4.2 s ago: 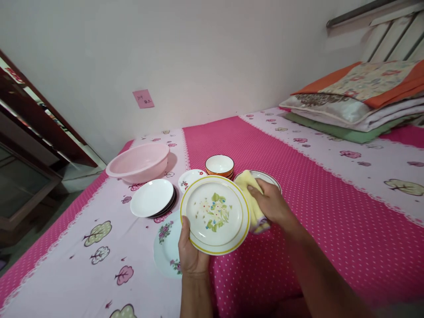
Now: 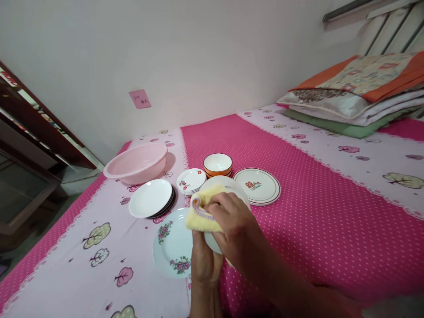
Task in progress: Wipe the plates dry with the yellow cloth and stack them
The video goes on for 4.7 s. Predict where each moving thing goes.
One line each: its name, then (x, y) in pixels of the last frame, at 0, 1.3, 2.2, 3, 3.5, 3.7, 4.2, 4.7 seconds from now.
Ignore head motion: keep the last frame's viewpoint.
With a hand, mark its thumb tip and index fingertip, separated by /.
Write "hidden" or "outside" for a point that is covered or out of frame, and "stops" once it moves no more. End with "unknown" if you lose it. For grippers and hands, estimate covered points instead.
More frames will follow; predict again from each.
yellow-rimmed plate: (222, 215) (217, 216) (225, 221) (215, 219) (218, 223) (218, 228) (199, 216) (193, 213)
yellow cloth: (208, 210) (209, 209) (210, 212) (233, 190) (201, 219) (215, 197) (224, 207) (198, 233)
left hand: (193, 217)/(201, 201) (185, 216)/(201, 201) (210, 226)/(198, 203) (212, 234)/(202, 210) (198, 225)/(198, 208) (214, 236)/(207, 210) (165, 220)/(176, 205) (155, 224)/(182, 210)
right hand: (212, 218)/(204, 218) (221, 219)/(206, 218) (214, 234)/(197, 227) (240, 197)/(230, 187) (204, 241)/(184, 237) (224, 215)/(204, 199) (224, 202)/(218, 187) (197, 253)/(185, 253)

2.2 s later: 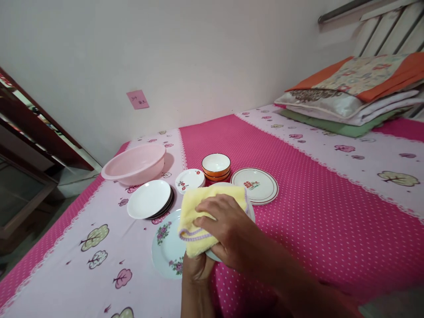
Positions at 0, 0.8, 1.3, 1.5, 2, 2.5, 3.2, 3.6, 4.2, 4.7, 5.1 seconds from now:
yellow-rimmed plate: (224, 221) (214, 219) (217, 223) (217, 228) (198, 216) (192, 213) (227, 218) (214, 215) (200, 208) (218, 218) (193, 216)
yellow cloth: (209, 212) (231, 190) (199, 219) (214, 197) (223, 207) (197, 233) (215, 199) (221, 195) (200, 225) (222, 191) (214, 199)
left hand: (209, 226)/(197, 203) (211, 234)/(200, 211) (197, 225)/(197, 208) (213, 236)/(206, 211) (164, 221)/(175, 205) (154, 225)/(181, 211) (191, 214)/(204, 200) (179, 217)/(196, 201) (167, 226)/(180, 209) (186, 217)/(200, 201) (158, 224)/(170, 208)
right hand: (213, 234)/(195, 227) (238, 197)/(228, 187) (203, 241)/(183, 237) (223, 215)/(203, 199) (223, 202)/(217, 187) (197, 253)/(184, 254) (216, 211)/(202, 200) (230, 203)/(221, 195) (204, 248)/(182, 243) (230, 205)/(213, 192) (221, 209)/(204, 204)

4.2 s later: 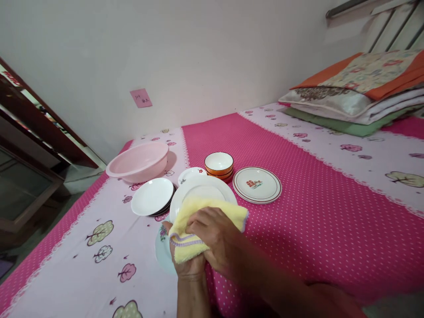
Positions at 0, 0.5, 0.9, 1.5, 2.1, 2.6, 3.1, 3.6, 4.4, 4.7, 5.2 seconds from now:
yellow-rimmed plate: (203, 206) (220, 216) (195, 213) (191, 204) (218, 218) (178, 217) (173, 218) (202, 197) (210, 206) (207, 205) (222, 210)
yellow cloth: (202, 223) (224, 190) (217, 197) (189, 230) (229, 189) (208, 205) (201, 220) (239, 217) (222, 194) (215, 207) (239, 190)
left hand: (170, 223)/(183, 206) (188, 214)/(202, 199) (161, 221)/(173, 205) (171, 238)/(177, 225) (185, 215)/(198, 200) (139, 230)/(151, 210) (135, 225)/(155, 203) (161, 211)/(166, 205) (188, 213)/(189, 204) (187, 215)/(191, 207) (202, 210)/(204, 202)
right hand: (206, 245)/(185, 239) (232, 203)/(215, 190) (223, 207)/(206, 202) (178, 259)/(163, 246) (235, 194)/(221, 177) (210, 219)/(195, 211) (192, 231)/(179, 217) (222, 192)/(220, 188) (214, 207)/(213, 189) (209, 230)/(196, 224) (230, 201)/(222, 195)

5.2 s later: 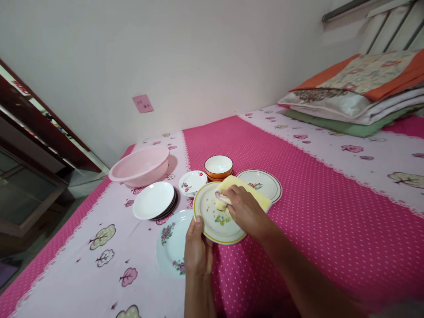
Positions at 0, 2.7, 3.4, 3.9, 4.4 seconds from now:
yellow-rimmed plate: (222, 213) hidden (256, 184) stops
yellow cloth: (238, 193) (247, 251) (242, 246) (225, 242) (238, 231)
right hand: (231, 204)/(222, 198) (239, 240)/(228, 222) (232, 233)/(225, 219) (223, 230)/(215, 216) (243, 218)/(240, 219)

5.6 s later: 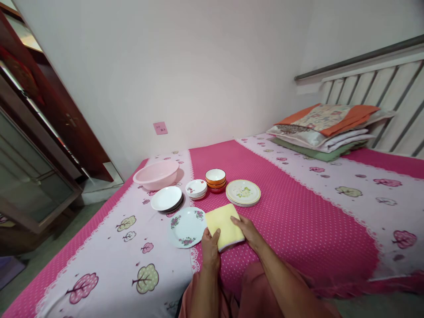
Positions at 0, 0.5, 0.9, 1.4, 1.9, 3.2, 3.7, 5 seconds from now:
yellow cloth: (225, 226) (224, 222) (222, 218) (227, 215) (225, 217) (230, 221) (229, 221) (255, 204)
pale blue plate with pink flowers: (187, 227) (187, 227) (187, 227) (187, 227) hidden (208, 199) (201, 204) (210, 205)
left hand: (220, 228)/(217, 225) (223, 225)/(216, 218) (207, 224)/(203, 223) (177, 239)/(168, 243) unknown
right hand: (230, 219)/(228, 218) (230, 217)/(227, 215) (225, 213)/(222, 211) (232, 212)/(230, 208) (229, 213)/(227, 211) (226, 212)/(224, 211) (225, 213)/(224, 211) (262, 198)/(261, 198)

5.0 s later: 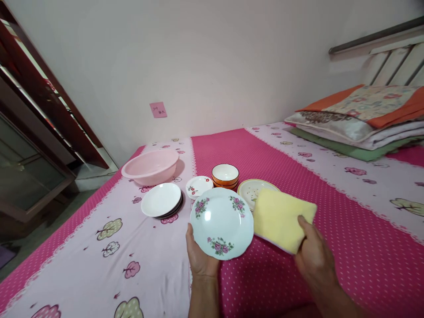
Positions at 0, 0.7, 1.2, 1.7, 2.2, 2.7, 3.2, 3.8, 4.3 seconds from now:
yellow cloth: (282, 220) (241, 232) (237, 230) (269, 215) (245, 244) (238, 226) (263, 216) (229, 248) (217, 219)
pale blue plate with pink flowers: (221, 223) (226, 223) (252, 236) (243, 235) (225, 226) (252, 238) (238, 232) (237, 229) (236, 226)
left hand: (191, 221)/(202, 210) (202, 221)/(218, 210) (210, 230)/(222, 217) (212, 220)/(233, 211) (197, 220)/(216, 211) (222, 226)/(227, 216) (212, 220)/(226, 211) unknown
right hand: (297, 215)/(291, 210) (247, 255)/(231, 246) (233, 254)/(217, 233) (260, 228)/(246, 215) (243, 263)/(221, 249) (233, 246)/(219, 226) (259, 233)/(243, 216) (231, 273)/(206, 252) (207, 234)/(194, 220)

